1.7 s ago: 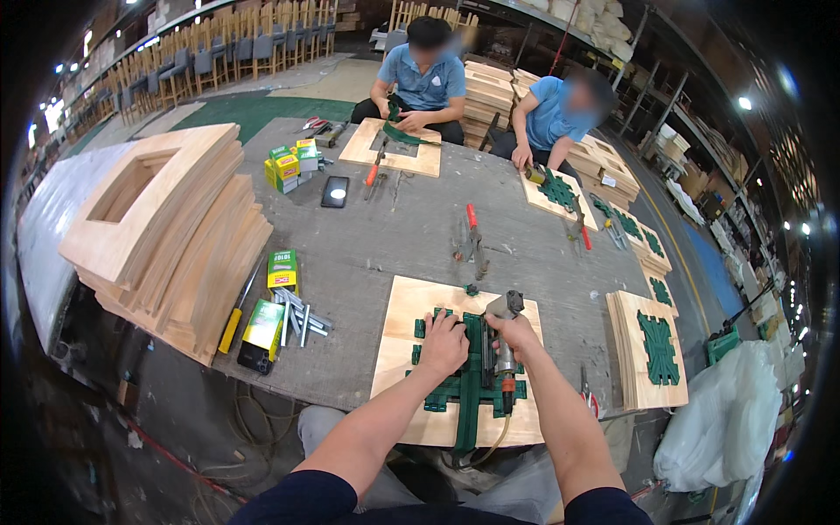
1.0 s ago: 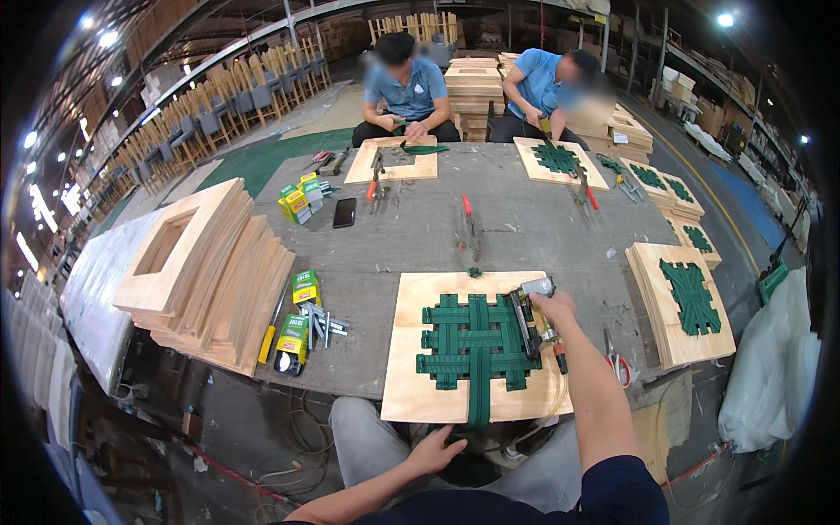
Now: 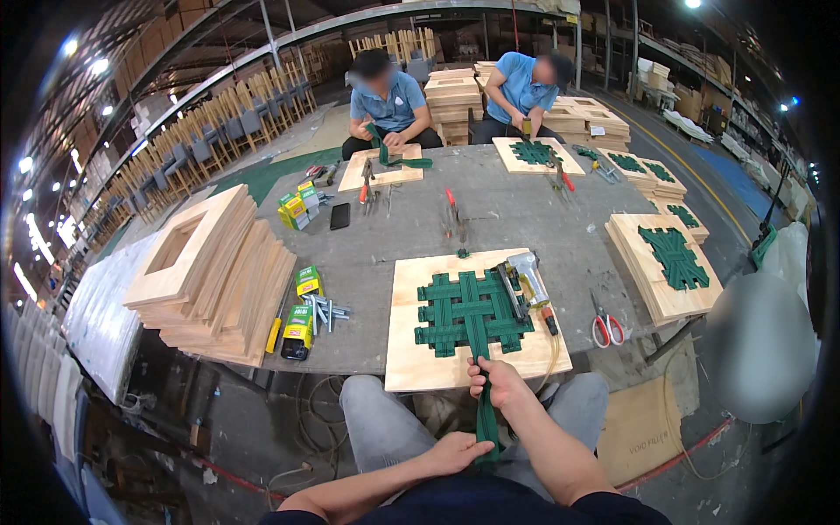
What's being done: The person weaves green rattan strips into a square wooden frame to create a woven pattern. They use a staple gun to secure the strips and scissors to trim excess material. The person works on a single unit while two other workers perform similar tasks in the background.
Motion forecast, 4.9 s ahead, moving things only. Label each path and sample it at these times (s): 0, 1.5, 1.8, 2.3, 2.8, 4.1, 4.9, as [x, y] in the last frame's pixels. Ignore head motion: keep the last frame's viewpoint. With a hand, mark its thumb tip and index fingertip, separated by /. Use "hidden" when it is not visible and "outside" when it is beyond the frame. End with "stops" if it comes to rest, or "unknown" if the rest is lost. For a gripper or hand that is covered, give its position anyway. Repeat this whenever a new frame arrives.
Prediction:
pneumatic staple gun: [525, 283] [525, 283] [525, 283] [525, 283] [525, 283] [527, 285] [517, 340]
long green webbing strip: [486, 399] [482, 380] [483, 385] [483, 392] [482, 386] [488, 379] [493, 379]
left hand: [493, 448]/[487, 458] [468, 390]/[490, 366] [467, 392]/[490, 367] [469, 393]/[491, 368] [468, 420]/[464, 405] [489, 394]/[490, 384] [491, 397]/[492, 380]
right hand: [484, 355]/[469, 360] [483, 397]/[475, 407] [484, 400]/[476, 411] [483, 406]/[479, 422] [479, 403]/[480, 418] [537, 294]/[547, 288] [521, 332]/[529, 336]

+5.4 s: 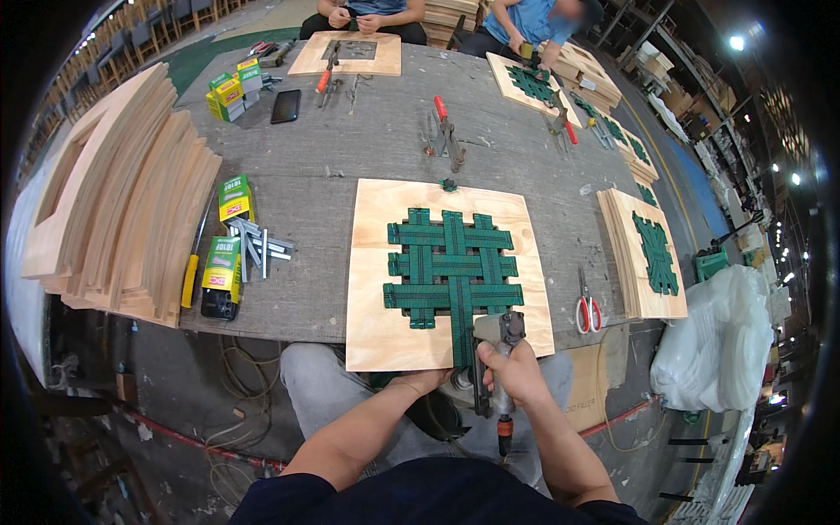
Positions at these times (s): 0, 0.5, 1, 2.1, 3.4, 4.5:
pneumatic staple gun: [497, 357] [490, 361] [480, 366] [501, 360] [483, 358] [517, 268]
long green webbing strip: [462, 341] [461, 338] [459, 310] [434, 336] [434, 331] [450, 326]
left hand: [458, 363]/[456, 341] [458, 361]/[456, 344] [459, 361]/[454, 350] [459, 277]/[464, 291] [456, 276]/[461, 289] [460, 333]/[450, 327]
right hand: [479, 346]/[480, 346] [472, 349]/[476, 350] [462, 351]/[465, 351] [481, 343]/[483, 341] [460, 345]/[464, 338] [520, 242]/[530, 254]

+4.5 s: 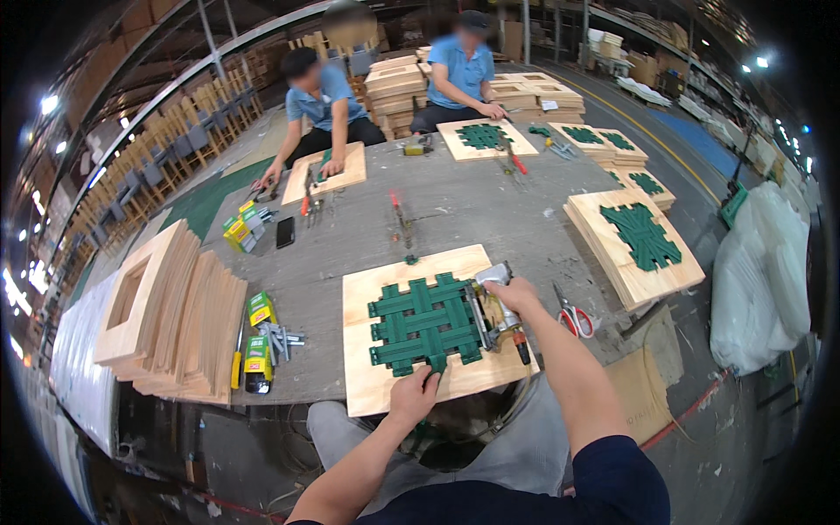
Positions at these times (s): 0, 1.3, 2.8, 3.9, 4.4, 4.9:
pneumatic staple gun: [496, 307] [496, 307] [496, 307] [513, 304] [537, 293] [537, 295]
red-handled scissors: [572, 315] [511, 361] [480, 369] [571, 307] stops
square wooden frame with green weave: [427, 325] [427, 325] [427, 325] [427, 326] [408, 332] [408, 330]
long green webbing strip: [434, 370] [417, 379] [413, 375] [302, 434] [302, 434] [364, 404]
left hand: [442, 374]/[435, 371] [422, 336]/[427, 348] [411, 370]/[420, 375] [399, 395]/[419, 407] [352, 385]/[371, 398] [399, 393]/[402, 382]
right hand: [488, 284]/[509, 291] [516, 376]/[520, 348] [482, 374]/[486, 353] [514, 299]/[527, 288] [540, 291]/[553, 277] [485, 363]/[482, 358]

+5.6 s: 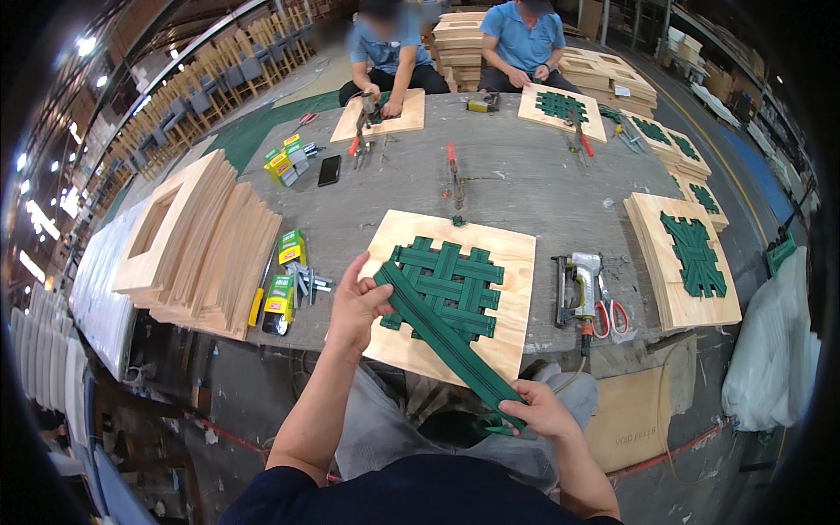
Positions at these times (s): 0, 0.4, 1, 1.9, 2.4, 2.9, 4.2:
long green webbing strip: [449, 345] [504, 337] [494, 336] [502, 321] [503, 330] [492, 338] [472, 352]
left hand: [390, 285]/[374, 256] [441, 298]/[433, 295] [444, 302]/[434, 302] [427, 274]/[425, 275] [425, 273]/[424, 274] [423, 270]/[424, 275] [405, 240]/[408, 236]
right hand: [502, 404]/[502, 403] [545, 385]/[552, 374] [431, 324]/[446, 306] [446, 271]/[428, 286] [444, 270]/[425, 283] [495, 341]/[494, 336] [542, 382]/[542, 386]

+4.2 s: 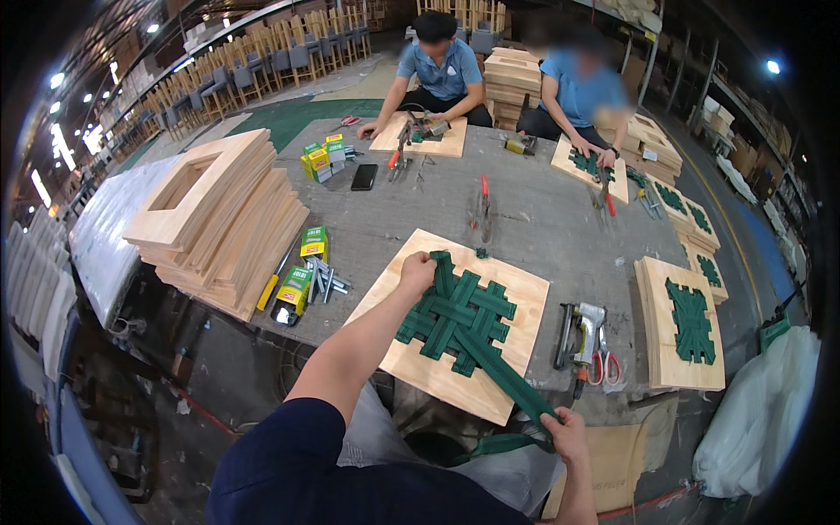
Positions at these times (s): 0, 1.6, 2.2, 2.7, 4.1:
pneumatic staple gun: [581, 337] [581, 337] [581, 337] [581, 337] [531, 280]
long green webbing strip: [500, 373] [483, 362] [479, 353] [479, 353] [485, 368]
left hand: [434, 261]/[438, 259] [446, 290]/[442, 284] [428, 264]/[428, 266] [434, 277]/[434, 264] [441, 283]/[437, 267]
right hand: [535, 418]/[534, 422] [459, 285]/[458, 280] [441, 260]/[443, 260] [441, 263]/[445, 262] [513, 253]/[525, 255]

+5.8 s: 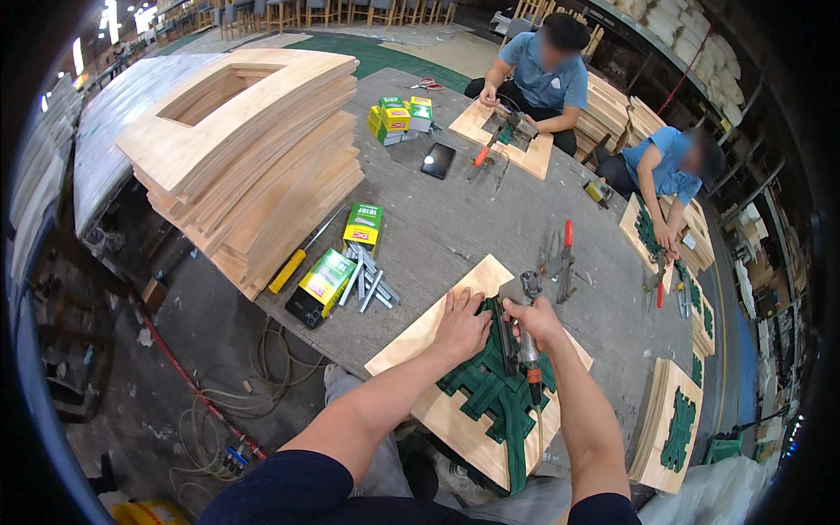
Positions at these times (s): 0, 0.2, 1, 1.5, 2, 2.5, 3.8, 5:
pneumatic staple gun: [521, 332] [518, 332] [525, 332] [596, 407] [607, 442] [597, 462] [538, 466] [533, 471]
long green webbing strip: [512, 423] [511, 424] [513, 424] [521, 447] stops
strip of metal staples: hidden hidden hidden hidden hidden hidden [399, 344] [550, 481]
left hand: [489, 323]/[488, 313] [488, 325]/[486, 316] [487, 323]/[486, 314] [487, 320]/[488, 313] [446, 372]/[449, 364] [465, 458]/[468, 458] [405, 358]/[396, 347] [537, 492]/[528, 483]
right hand: [502, 302]/[506, 309] [500, 303]/[504, 309] [507, 304]/[512, 307] [615, 374]/[608, 383] [626, 413]/[620, 414] [610, 438]/[607, 435] [593, 416]/[564, 419] [580, 452]/[561, 435]

